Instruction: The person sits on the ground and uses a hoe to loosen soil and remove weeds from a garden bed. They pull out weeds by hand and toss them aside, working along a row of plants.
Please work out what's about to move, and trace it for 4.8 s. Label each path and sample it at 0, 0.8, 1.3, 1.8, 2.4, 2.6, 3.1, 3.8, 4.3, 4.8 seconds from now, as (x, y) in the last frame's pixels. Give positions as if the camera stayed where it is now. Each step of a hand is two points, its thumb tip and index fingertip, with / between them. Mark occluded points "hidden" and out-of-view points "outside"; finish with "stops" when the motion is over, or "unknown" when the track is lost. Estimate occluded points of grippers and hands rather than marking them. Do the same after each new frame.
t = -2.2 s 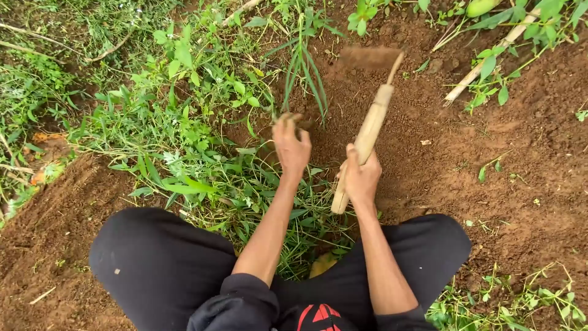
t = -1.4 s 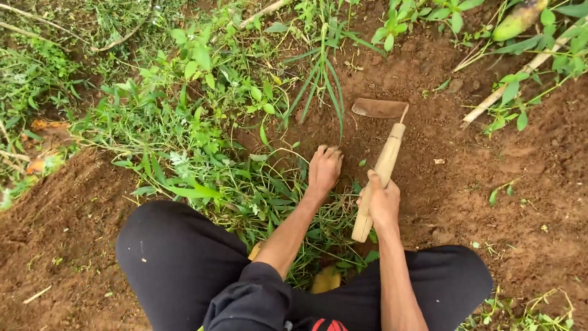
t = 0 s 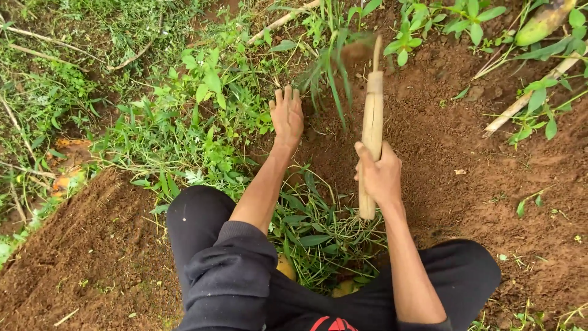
wooden-handled hand hoe: (373, 121) (342, 144) (335, 101) (314, 108) (320, 121) (308, 157) (332, 149) (347, 195) (341, 185) (371, 149)
thin weed stalk with roots: hidden hidden hidden hidden (272, 120) (270, 121) (281, 143) (279, 151) (268, 152) hidden
left hand: (294, 105)/(295, 97) (285, 108)/(285, 109) (284, 131)/(285, 120) (281, 125)/(268, 123) (283, 135)/(282, 136) (278, 137)/(281, 137) (293, 172)/(291, 161) (291, 180)/(290, 173) (280, 181)/(279, 180) (288, 162)/(278, 149)
right hand: (360, 145)/(362, 151) (332, 161)/(333, 169) (320, 130)/(320, 132) (304, 136)/(306, 144) (309, 148)/(312, 155) (302, 180)/(311, 185) (319, 175)/(322, 182) (336, 210)/(333, 219) (329, 205)/(332, 209) (353, 168)/(350, 171)

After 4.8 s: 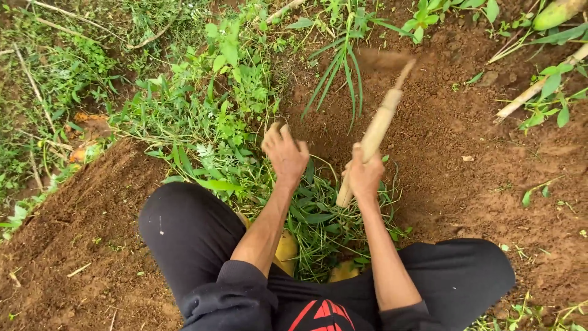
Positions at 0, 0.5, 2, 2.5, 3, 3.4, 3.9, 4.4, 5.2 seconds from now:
wooden-handled hand hoe: (379, 127) (365, 160) (302, 150) (295, 171) (326, 122) (292, 182) (348, 167) (387, 181) outside
tall leafy weed clump: hidden (233, 94) (255, 104) (252, 109) (236, 136) (236, 103) (236, 103) hidden hidden
left hand: (296, 140)/(287, 126) (308, 114)/(306, 106) (265, 124)/(272, 140) (262, 129)/(270, 136) (234, 154)/(248, 159) (252, 133)/(234, 131) (282, 118)/(280, 111) (344, 130)/(346, 125) (423, 196)/(426, 192)
right hand: (359, 145)/(356, 149) (358, 178)/(360, 187) (294, 166)/(302, 176) (292, 194)/(298, 200) (315, 146)/(308, 152) (288, 196)/(291, 208) (338, 183)/(323, 195) (369, 190)/(361, 196) (556, 180)/(543, 181)

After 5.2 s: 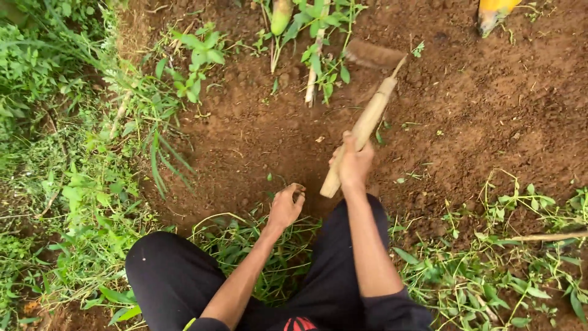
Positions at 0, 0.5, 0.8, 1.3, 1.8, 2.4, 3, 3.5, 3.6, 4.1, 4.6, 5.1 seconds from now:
wooden-handled hand hoe: (371, 115) (362, 132) (363, 135) (370, 130) (384, 130) (449, 57) outside outside outside outside outside (322, 132)
pale wooden stick: (318, 48) (318, 48) (318, 48) (318, 48) (318, 48) (318, 48) (330, 5) (327, 20) (325, 34) (323, 71) stops
trailing leafy weed bunch: (326, 64) (326, 64) (326, 64) (326, 64) (326, 64) (326, 64) (316, 40) (311, 33) (308, 56) (298, 58) (277, 68) (271, 81)
left hand: (301, 194)/(304, 188) (317, 135)/(317, 131) (341, 117)/(344, 112) (339, 130)/(342, 126) (373, 133)/(357, 139) (376, 4)/outside (352, 12)/(349, 27) (329, 12)/(329, 30) (319, 45)/(319, 59) (313, 50)/(315, 66) (282, 70)/(287, 89) (264, 78)/(259, 83)
right hand: (348, 133)/(346, 137) (347, 140)/(344, 151) (350, 144)/(346, 156) (359, 136)/(351, 152) (370, 129)/(374, 154) (426, 67)/(422, 90) outside outside outside outside (355, 11)/(356, 13) (314, 144)/(317, 151)

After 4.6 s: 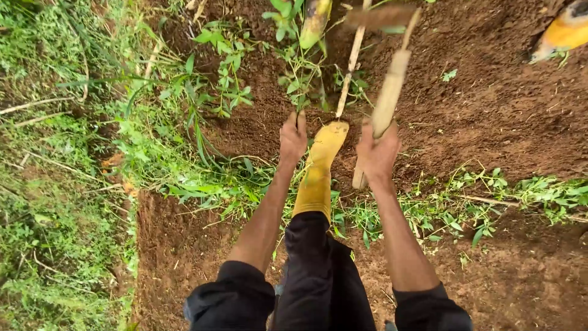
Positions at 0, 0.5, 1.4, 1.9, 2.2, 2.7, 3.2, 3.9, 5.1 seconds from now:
wooden-handled hand hoe: (389, 94) (328, 165) (368, 121) (412, 121) (412, 118) (408, 121) (426, 129) (423, 133) (416, 137)
small blotchy papaya: (315, 22) (315, 22) (314, 13) outside outside stops
large green papaya: outside outside outside outside outside outside outside (313, 39) (325, 2)
left hand: (304, 115)/(307, 127) (288, 107)/(283, 104) (315, 47)/(316, 31) outside unknown
right hand: (368, 123)/(370, 119) (319, 178)/(321, 179) (353, 140)/(353, 143) (388, 136)/(388, 136) (391, 128)/(388, 133) (384, 136)/(384, 136) (400, 145)/(399, 144) (396, 144)/(394, 149) (396, 151)/(397, 151)

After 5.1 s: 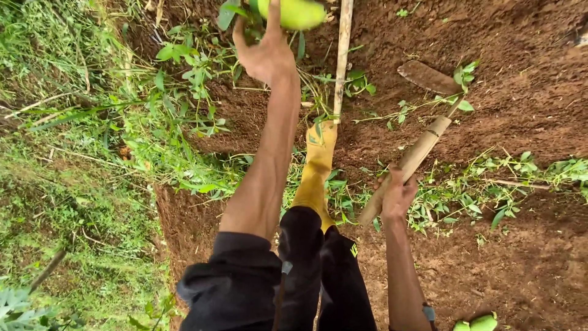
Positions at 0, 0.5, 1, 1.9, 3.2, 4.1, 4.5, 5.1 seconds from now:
wooden-handled hand hoe: (420, 150) (420, 148) (425, 149) (410, 157) (397, 164) (417, 172) (446, 127) outside
large green papaya: (292, 12) (301, 4) hidden hidden hidden outside stops
left hand: (273, 1)/(244, 17) (312, 4)/outside unknown
right hand: (395, 167)/(398, 164) (397, 169)/(399, 163) (398, 170)/(402, 164) (386, 175)/(385, 171) (377, 179)/(376, 183) (387, 185)/(386, 185) (409, 158)/(418, 152) (445, 6)/(459, 4)

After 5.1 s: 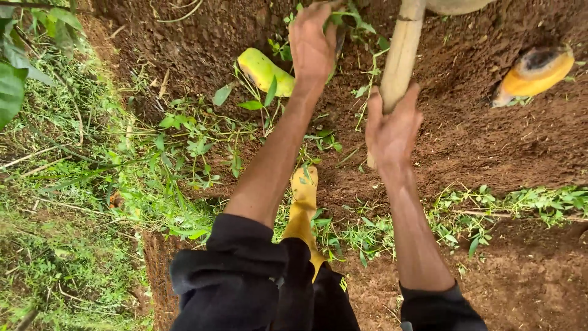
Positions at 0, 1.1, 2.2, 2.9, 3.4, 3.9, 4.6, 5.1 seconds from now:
wooden-handled hand hoe: (401, 55) (386, 97) (412, 149) (416, 134) (385, 173) (359, 196) (312, 163) (297, 156)
long-stemmed weed tangle: hidden hidden (262, 138) (262, 138) (262, 138) (249, 150) (244, 141) (228, 151)
left hand: (331, 20)/(337, 4) (345, 85)/(355, 69) (340, 155)/(353, 145) (308, 208)/(311, 194) (299, 145)/(274, 139) (263, 143)/(270, 139) (275, 130)/(272, 131) (274, 144)/(269, 139)
right hand: (379, 97)/(389, 95) (375, 138)/(383, 133) (394, 182)/(404, 173) (390, 165)/(402, 159) (364, 201)/(368, 193) (343, 223)/(351, 215) (310, 195)/(323, 185) (303, 186)/(312, 180)

